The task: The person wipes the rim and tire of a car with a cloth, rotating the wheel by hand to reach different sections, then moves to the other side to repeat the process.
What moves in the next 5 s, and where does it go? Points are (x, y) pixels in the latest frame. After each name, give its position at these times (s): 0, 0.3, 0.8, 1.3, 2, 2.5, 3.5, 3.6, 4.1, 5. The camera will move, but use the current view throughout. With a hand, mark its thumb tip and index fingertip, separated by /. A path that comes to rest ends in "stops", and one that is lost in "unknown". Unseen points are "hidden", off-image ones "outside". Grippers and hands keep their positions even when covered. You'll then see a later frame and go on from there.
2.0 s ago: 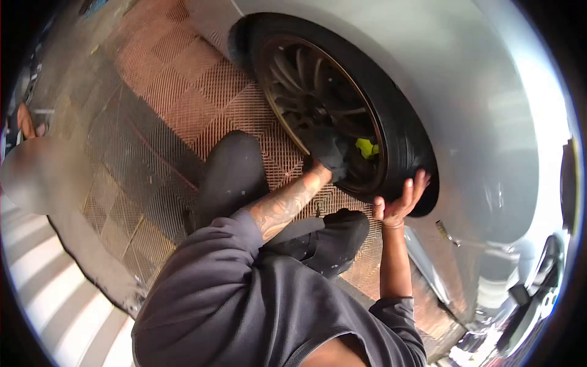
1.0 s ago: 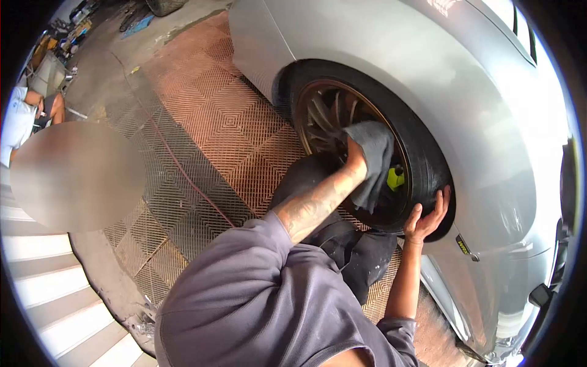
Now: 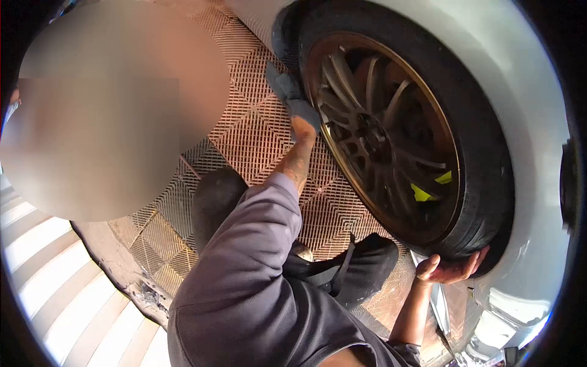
dark grey cloth: (292, 96) (309, 138) (386, 231) (424, 191) (394, 108) (372, 66) (326, 75) (325, 77) (333, 70) (345, 70)
left hand: (309, 103)/(304, 97) (330, 149)/(328, 144) (404, 200)/(414, 198) (422, 175)/(438, 168) (383, 80)/(387, 71) (362, 55)/(360, 42) (370, 70)/(366, 65) (375, 71)/(369, 65) (374, 61)/(365, 53) (382, 57)/(372, 54)
right hand: (441, 253)/(481, 250) (442, 250)/(481, 250) (454, 269)/(483, 262) (452, 277)/(483, 267) (458, 274)/(482, 267) (459, 275)/(484, 270) (461, 274)/(484, 266) stops

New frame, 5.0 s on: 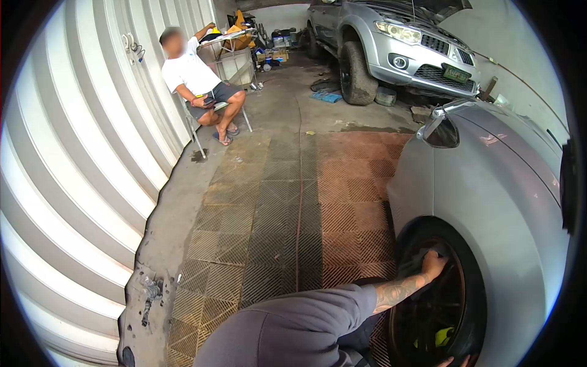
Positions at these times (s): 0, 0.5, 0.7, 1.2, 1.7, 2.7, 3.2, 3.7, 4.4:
dark grey cloth: (427, 257) (430, 260) (427, 253) (426, 253) (433, 255) (420, 275) (410, 260) (419, 229) (416, 223)
left hand: (446, 254)/(443, 252) (441, 254)/(438, 251) (439, 260)/(435, 257) (439, 260)/(437, 255) (440, 262)/(441, 259) (447, 253)/(443, 251) (417, 223)/(414, 226) (424, 215)/(422, 212) (423, 216)/(421, 217)

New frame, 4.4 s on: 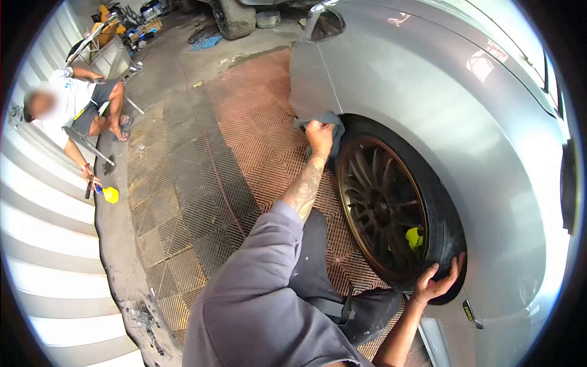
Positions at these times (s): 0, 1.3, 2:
dark grey cloth: (330, 128) (342, 160) (252, 334)
left hand: (335, 119)/(333, 120) (353, 150)/(348, 149) (246, 302)/(260, 313)
right hand: (442, 261)/(456, 255) (438, 262)/(458, 257) (413, 270)/(430, 258)

